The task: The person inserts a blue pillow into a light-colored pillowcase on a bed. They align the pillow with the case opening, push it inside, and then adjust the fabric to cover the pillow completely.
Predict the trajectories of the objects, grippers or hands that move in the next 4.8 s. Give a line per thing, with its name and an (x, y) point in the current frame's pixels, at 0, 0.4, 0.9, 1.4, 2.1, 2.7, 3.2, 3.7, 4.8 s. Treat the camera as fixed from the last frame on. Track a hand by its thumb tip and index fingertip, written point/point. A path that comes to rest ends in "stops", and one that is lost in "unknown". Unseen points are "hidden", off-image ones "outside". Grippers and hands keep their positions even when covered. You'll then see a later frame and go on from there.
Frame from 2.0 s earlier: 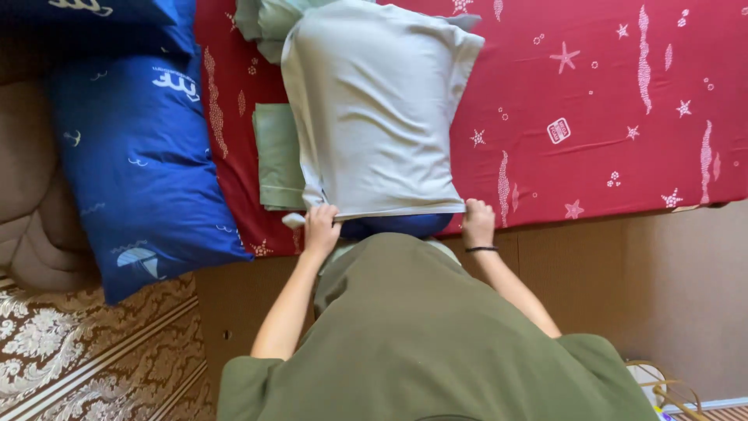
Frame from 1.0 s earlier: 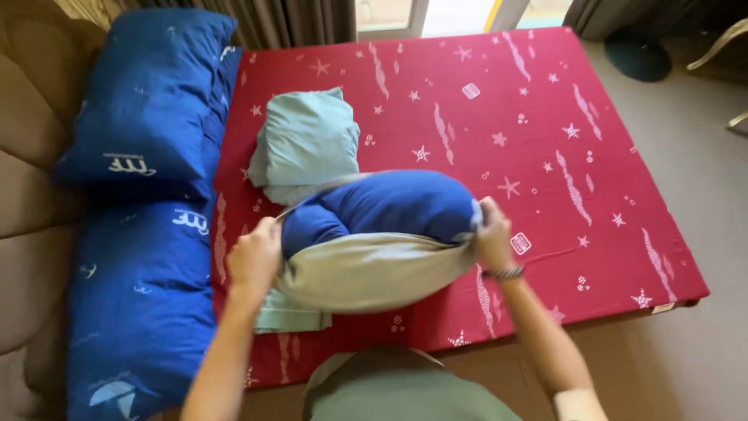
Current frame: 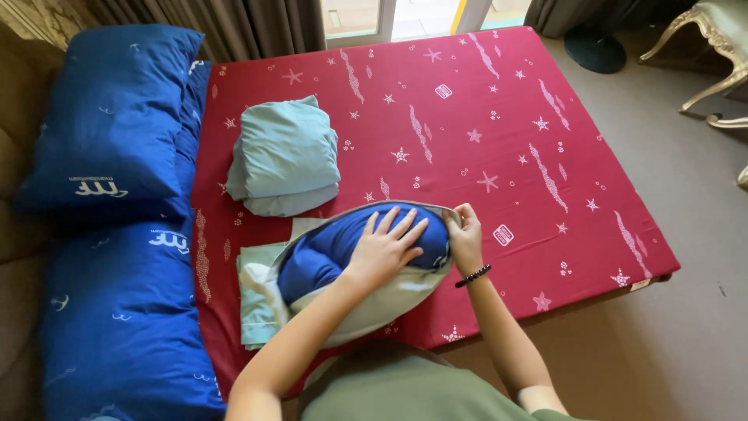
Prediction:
blue pillow: (345, 246) (356, 239) (441, 264) (433, 245) (386, 176) (419, 220) (415, 234) (406, 220) (402, 255)
light grey pillowcase: (380, 304) (405, 285) (442, 311) (400, 312) (350, 249) (339, 252) (331, 262) (332, 287) (335, 292)
left hand: (421, 253)/(426, 221) (415, 241)/(416, 233) (377, 300)/(381, 307) (340, 265)/(353, 262) (368, 265)/(363, 256) (308, 322)/(308, 330) (261, 313)/(257, 332) (319, 374)/(314, 373) (395, 295)/(398, 284)
right hand: (446, 208)/(450, 218) (446, 210)/(453, 225) (525, 212)/(529, 228) (385, 295)/(366, 275) (407, 210)/(410, 212) (430, 282)/(435, 272) (405, 258)/(410, 266) (427, 230)/(431, 242) (401, 293)/(397, 290)

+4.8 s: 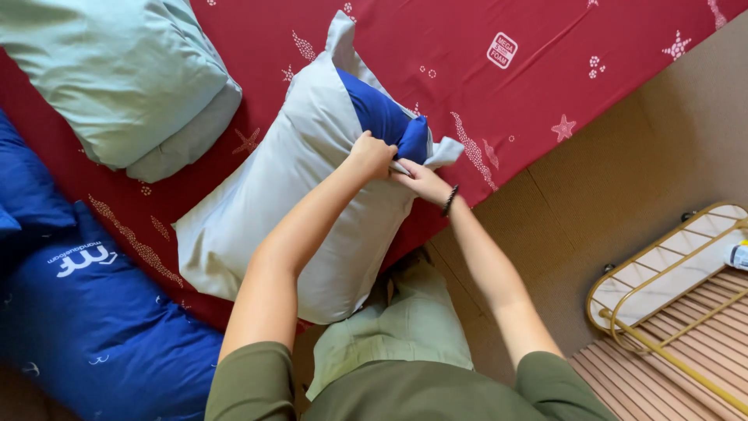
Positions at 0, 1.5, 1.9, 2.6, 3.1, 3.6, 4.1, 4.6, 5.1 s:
blue pillow: (381, 113) (353, 155) (363, 159) (361, 129) (387, 150) (389, 153) (391, 149) (356, 125) (368, 148)
light grey pillowcase: (313, 199) (296, 201) (293, 206) (314, 201) (341, 238) (334, 236) (333, 236) (346, 236) (337, 237)
left hand: (389, 176)/(387, 156) (410, 226)/(421, 212) (405, 230)/(417, 215) (416, 191)/(416, 178) (377, 153)/(369, 124) (383, 164)/(372, 157) (390, 168)/(381, 152) (386, 145)/(379, 132) (345, 138)/(330, 125)
right hand: (396, 172)/(389, 166) (409, 162)/(431, 129) (440, 152)/(448, 120) (411, 202)/(410, 191) (429, 193)/(422, 185) (397, 117)/(396, 100) (393, 108)/(392, 99) (391, 155)/(398, 154) (381, 124)/(384, 112)

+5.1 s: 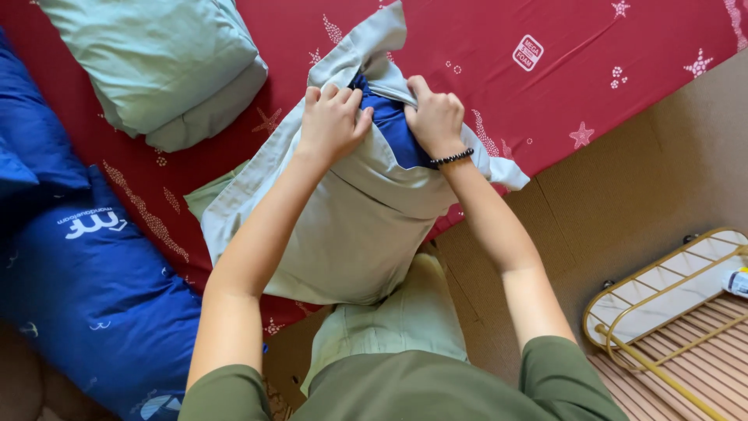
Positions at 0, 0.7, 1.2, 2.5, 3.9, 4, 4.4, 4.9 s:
blue pillow: (392, 124) (446, 146) (456, 150) (400, 148) (448, 126) (417, 105) (400, 87) (414, 74)
light grey pillowcase: (351, 210) (353, 204) (353, 202) (354, 216) (386, 191) (375, 188) (345, 177) (359, 165)
left hand: (371, 110)/(357, 97) (364, 112)/(362, 102) (357, 102)/(360, 72) (325, 122)/(325, 106) (438, 131)/(430, 123) (414, 111)/(402, 91) (371, 91)/(366, 84) (318, 32)/(311, 31)
right hand: (408, 102)/(412, 90) (369, 109)/(369, 100) (388, 109)/(379, 104) (444, 187)/(446, 176) (472, 147)/(475, 146) (464, 142)/(465, 136) (424, 134)/(434, 129) (477, 121)/(482, 116)

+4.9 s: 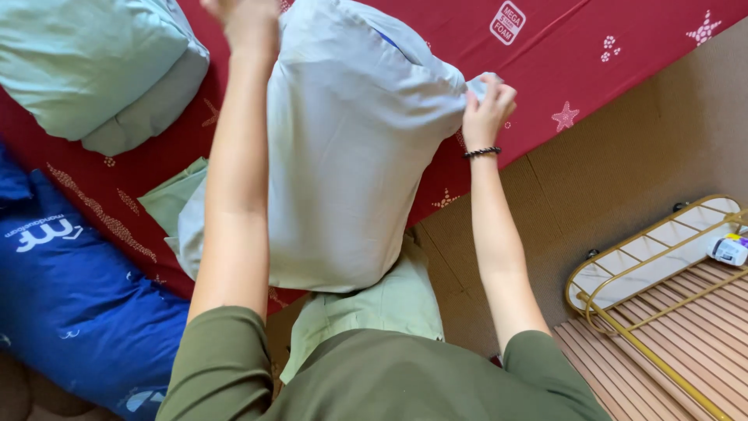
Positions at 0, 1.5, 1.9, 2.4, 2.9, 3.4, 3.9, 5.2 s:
light grey pillowcase: (339, 152) (375, 180) (364, 171) (369, 164) (373, 170) (372, 150) (368, 147) (370, 160)
left hand: outside (348, 233)/(348, 232) (334, 214)/(316, 212) (322, 148)/(321, 148) (318, 165)/(314, 163) (314, 194)/(302, 190) (339, 164)/(339, 163) (317, 142)/(311, 140)
right hand: (464, 94)/(470, 87) (348, 211)/(342, 211) (359, 163)/(349, 161) (346, 123)/(345, 123) (379, 116)/(374, 115) (408, 71)/(406, 70) (398, 92)/(397, 80) (342, 143)/(337, 141)

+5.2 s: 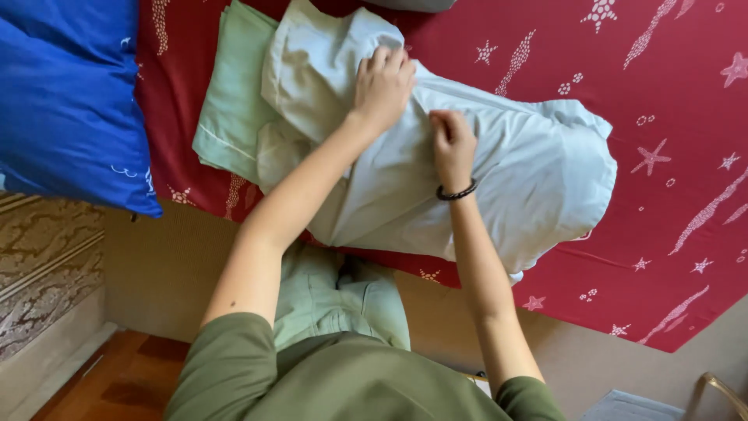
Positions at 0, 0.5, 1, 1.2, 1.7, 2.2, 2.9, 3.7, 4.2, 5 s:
light grey pillowcase: (427, 158) (425, 172) (434, 173) (453, 155) (407, 152) (368, 174) (373, 178) (372, 205) (396, 191) (384, 238)
left hand: (413, 85)/(412, 76) (487, 129)/(484, 130) (457, 109)/(444, 107) (549, 194)/(549, 194) (347, 242)/(355, 235) (333, 192)/(327, 189) (361, 227)/(361, 225) (304, 248)/(280, 238) (365, 253)/(363, 251) (363, 182)/(360, 183)
right hand: (432, 118)/(431, 111) (538, 141)/(543, 141) (574, 190)/(570, 189) (568, 255)/(562, 255) (406, 310)/(409, 309) (373, 222)/(391, 208) (395, 231)/(407, 223) (392, 206)/(385, 205) (391, 207)/(392, 192) (395, 186)/(401, 184)

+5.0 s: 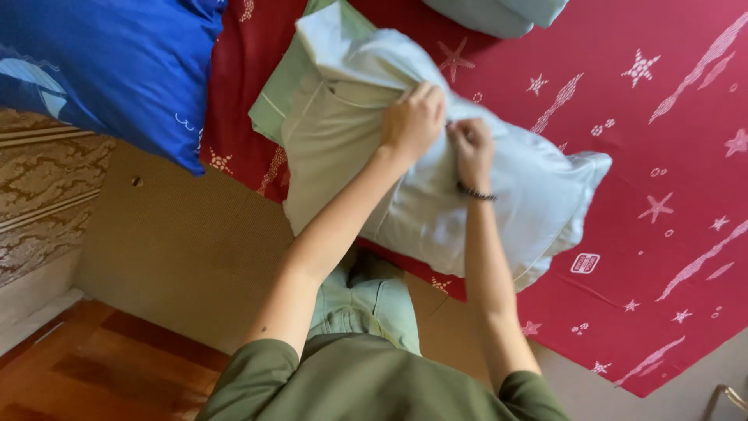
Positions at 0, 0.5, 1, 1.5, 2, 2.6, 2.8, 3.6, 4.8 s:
light grey pillowcase: (438, 170) (435, 183) (425, 190) (422, 210) (415, 195) (420, 203) (417, 193) (419, 188) (407, 198)
left hand: (443, 99)/(437, 102) (366, 79)/(362, 64) (347, 71)/(342, 73) (375, 99)/(373, 102) (381, 136)/(368, 125) (411, 126)/(405, 128) (366, 104)/(348, 104) (362, 115)/(356, 114) (445, 157)/(440, 160)
right hand: (452, 125)/(458, 125) (440, 146)/(442, 151) (418, 122)/(418, 119) (386, 161)/(382, 153) (413, 145)/(418, 136) (464, 155)/(461, 159) (465, 164)/(466, 165) (465, 154)/(469, 153) (420, 188)/(426, 174)

